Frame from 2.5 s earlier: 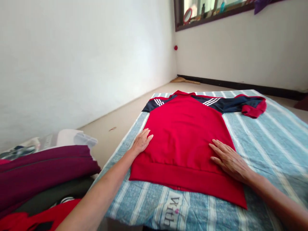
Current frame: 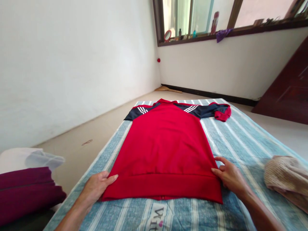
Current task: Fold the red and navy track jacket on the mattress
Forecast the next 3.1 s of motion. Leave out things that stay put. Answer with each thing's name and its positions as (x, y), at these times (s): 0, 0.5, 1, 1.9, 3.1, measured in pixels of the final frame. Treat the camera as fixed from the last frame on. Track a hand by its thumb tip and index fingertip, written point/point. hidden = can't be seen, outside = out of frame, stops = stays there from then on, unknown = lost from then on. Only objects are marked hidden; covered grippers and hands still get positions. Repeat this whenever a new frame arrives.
left hand: (117, 173)/(110, 180) (138, 165)/(135, 159) (170, 169)/(168, 155) (175, 153)/(168, 142) (165, 135)/(157, 130)
right hand: (212, 167)/(212, 160) (211, 169)/(211, 159) (211, 169)/(210, 159) (187, 146)/(185, 140) (179, 151)/(183, 140)

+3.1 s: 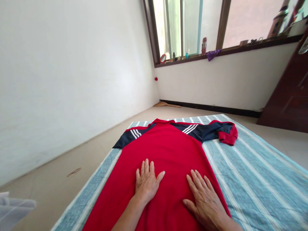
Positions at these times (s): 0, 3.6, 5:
left hand: (163, 171)/(153, 161) (171, 130)/(169, 128) (142, 148)/(138, 145)

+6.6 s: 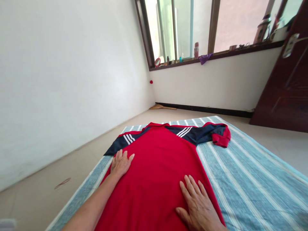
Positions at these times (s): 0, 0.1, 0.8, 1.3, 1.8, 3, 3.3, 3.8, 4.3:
left hand: (132, 155)/(126, 152) (132, 158)/(125, 154) (129, 177)/(124, 170) (127, 191)/(117, 180) (127, 192)/(117, 181) unknown

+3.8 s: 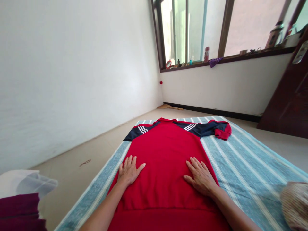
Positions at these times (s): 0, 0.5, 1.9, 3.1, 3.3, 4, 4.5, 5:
left hand: (143, 165)/(134, 157) (144, 165)/(135, 158) (154, 169)/(147, 160) (188, 173)/(181, 160) (191, 172)/(184, 158) (185, 169)/(186, 162) stops

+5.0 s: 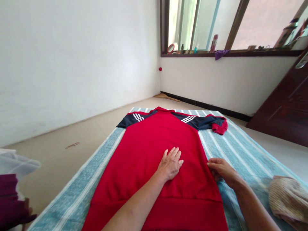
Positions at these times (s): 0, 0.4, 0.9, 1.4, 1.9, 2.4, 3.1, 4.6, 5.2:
red and navy track jacket: (161, 155) (161, 155) (161, 156) (162, 155) (162, 155) (160, 155) (159, 148) stops
left hand: (183, 161)/(182, 153) (183, 161)/(182, 153) (184, 162)/(182, 153) (180, 158)/(181, 152) (183, 162)/(182, 153) (185, 163)/(182, 153) (196, 167)/(192, 156) (136, 171)/(126, 159) (177, 137)/(173, 131)
right hand: (204, 165)/(209, 169) (206, 162)/(208, 164) (204, 170)/(201, 171) (210, 169)/(208, 168) (209, 172)/(206, 168) (212, 187)/(214, 174) (193, 172)/(199, 162) (181, 150)/(187, 141) (180, 151)/(186, 143)

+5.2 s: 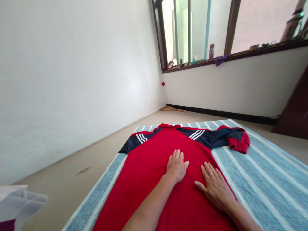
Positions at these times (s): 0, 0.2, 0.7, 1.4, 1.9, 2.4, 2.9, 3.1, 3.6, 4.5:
left hand: (187, 161)/(182, 152) (192, 159)/(183, 151) (187, 152)/(178, 146) (183, 144)/(175, 139) (187, 141)/(180, 137) (194, 148)/(186, 142) (178, 163)/(169, 154) (178, 163)/(169, 154) (177, 163)/(169, 154) (190, 130)/(187, 129)

